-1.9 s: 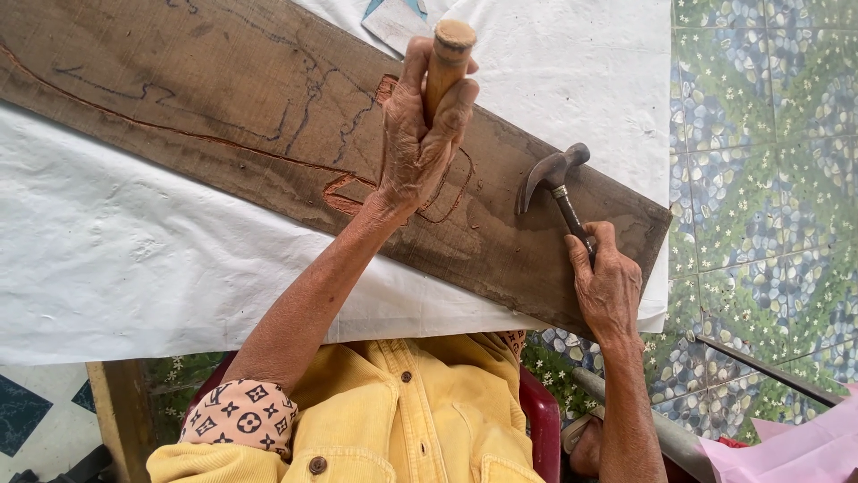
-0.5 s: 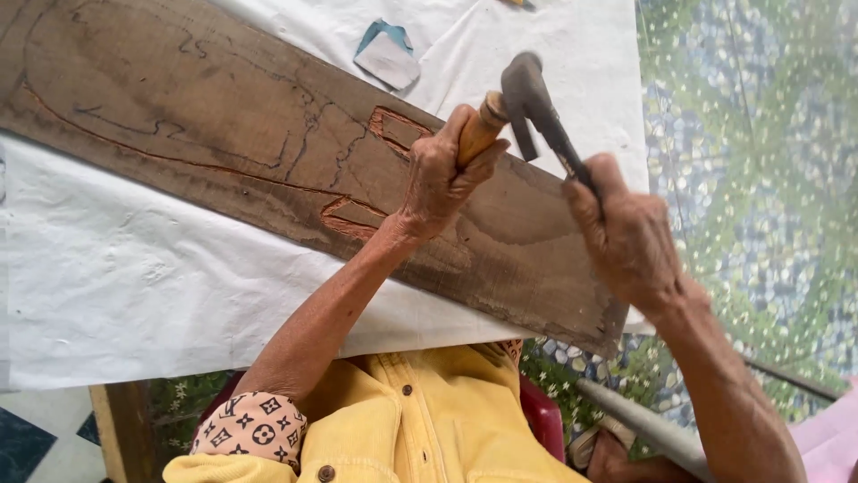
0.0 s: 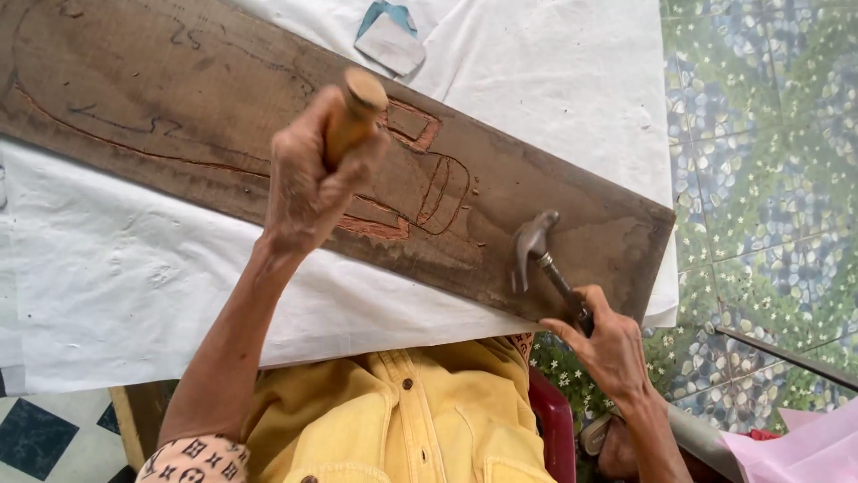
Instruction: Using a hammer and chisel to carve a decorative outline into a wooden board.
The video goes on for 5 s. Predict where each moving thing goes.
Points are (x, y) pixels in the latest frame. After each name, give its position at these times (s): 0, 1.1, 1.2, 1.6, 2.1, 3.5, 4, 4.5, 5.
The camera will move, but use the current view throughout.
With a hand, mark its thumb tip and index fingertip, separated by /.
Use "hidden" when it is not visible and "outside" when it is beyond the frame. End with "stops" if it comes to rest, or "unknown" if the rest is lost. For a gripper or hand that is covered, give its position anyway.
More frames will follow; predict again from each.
wooden-handled chisel: (339, 145) (320, 200) (324, 187) (308, 164) (318, 166) (328, 142) (399, 100) (423, 96) (437, 106)
black-handled claw hammer: (556, 279) (569, 249) (572, 247) (562, 233) (567, 234) (550, 238) (561, 242) stops
left hand: (373, 143)/(364, 135) (373, 193)/(361, 165) (370, 183)/(358, 152) (356, 164)/(348, 133) (369, 165)/(358, 131) (360, 139)/(345, 114) (399, 51)/(417, 31) (446, 64)/(449, 36) (455, 72)/(469, 61)
right hand: (548, 326)/(573, 304) (568, 257)/(585, 245) (571, 252)/(588, 242) (562, 237)/(577, 227) (566, 238)/(581, 231) (548, 242)/(563, 233) (554, 240)/(568, 232) stops

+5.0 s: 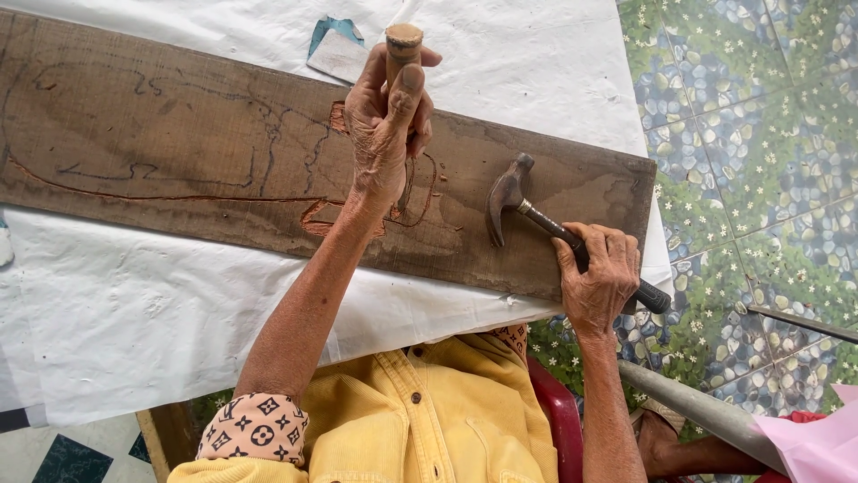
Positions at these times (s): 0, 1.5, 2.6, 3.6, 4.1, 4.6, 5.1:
wooden-handled chisel: (404, 114) (450, 124) (449, 115) (447, 121) (446, 124) (459, 134) (451, 134)
black-handled claw hammer: (562, 235) (613, 76) (653, 47) (758, 36) (620, 190) (735, 99) (624, 92)
left hand: (414, 78)/(430, 66) (490, 99)/(465, 108) (493, 98)/(475, 105) (489, 103)/(477, 103) (486, 107)/(480, 95) (498, 119)/(483, 115) (490, 116)/(476, 118)
right hand: (557, 234)/(569, 226) (642, 63)/(634, 37) (644, 46)/(630, 68) (739, 41)/(722, 15) (615, 207)/(624, 180) (709, 121)/(705, 100) (623, 94)/(625, 59)

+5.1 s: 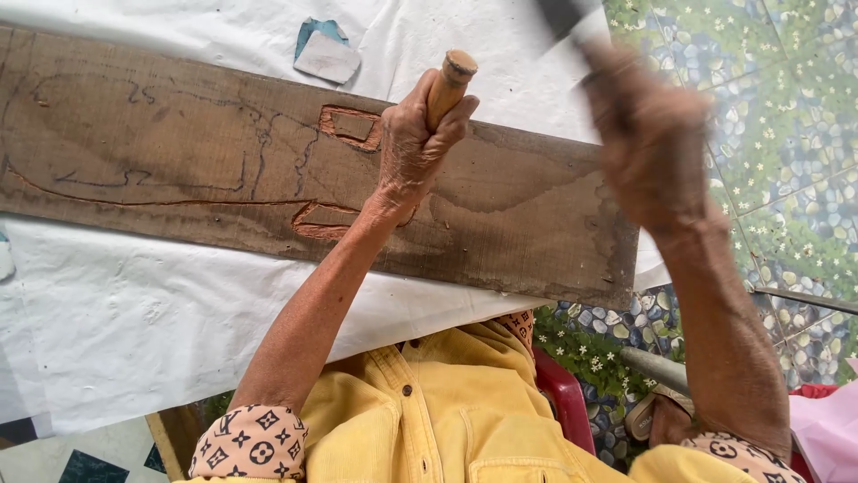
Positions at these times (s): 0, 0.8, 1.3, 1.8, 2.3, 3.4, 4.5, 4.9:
wooden-handled chisel: (434, 121) (437, 121) (432, 117) (380, 119) (396, 122) (418, 130) (434, 136) (231, 128)
black-handled claw hammer: (601, 64) (556, 87) (705, 64) (653, 88) (612, 122) (663, 65) (585, 150) (539, 219)
left hand: (471, 100)/(458, 104) (475, 103)/(461, 107) (469, 104)/(457, 105) (413, 98)/(408, 107) (433, 104)/(428, 94) (455, 114)/(443, 114) (461, 125)/(461, 117) (270, 103)/(237, 97)
right hand: (599, 67)/(599, 31) (566, 103)/(564, 74) (656, 42)/(660, 17) (634, 116)/(630, 79) (596, 143)/(596, 109) (623, 86)/(622, 50) (570, 172)/(573, 141) (532, 220)/(532, 197)

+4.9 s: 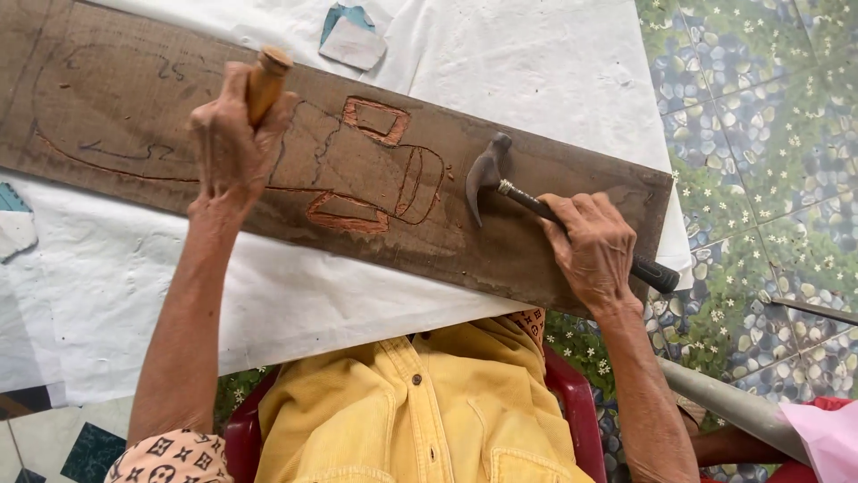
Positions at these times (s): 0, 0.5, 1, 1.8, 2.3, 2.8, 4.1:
wooden-handled chisel: (255, 114) (257, 130) (234, 101) (227, 107) (227, 103) (266, 79) (391, 44)
black-handled claw hammer: (556, 219) (548, 190) stops
left hand: (295, 91)/(262, 84) (318, 108)/(293, 96) (292, 73)/(269, 65) (284, 77)/(260, 61) (287, 70)/(262, 60) (297, 49)/(262, 9) (421, 11)/outside
right hand: (550, 219)/(551, 196) (657, 256)/(672, 243) (699, 258)/(698, 238) (690, 202)/(667, 193) (692, 202)/(667, 195) (678, 197)/(668, 182) (682, 198)/(667, 179)

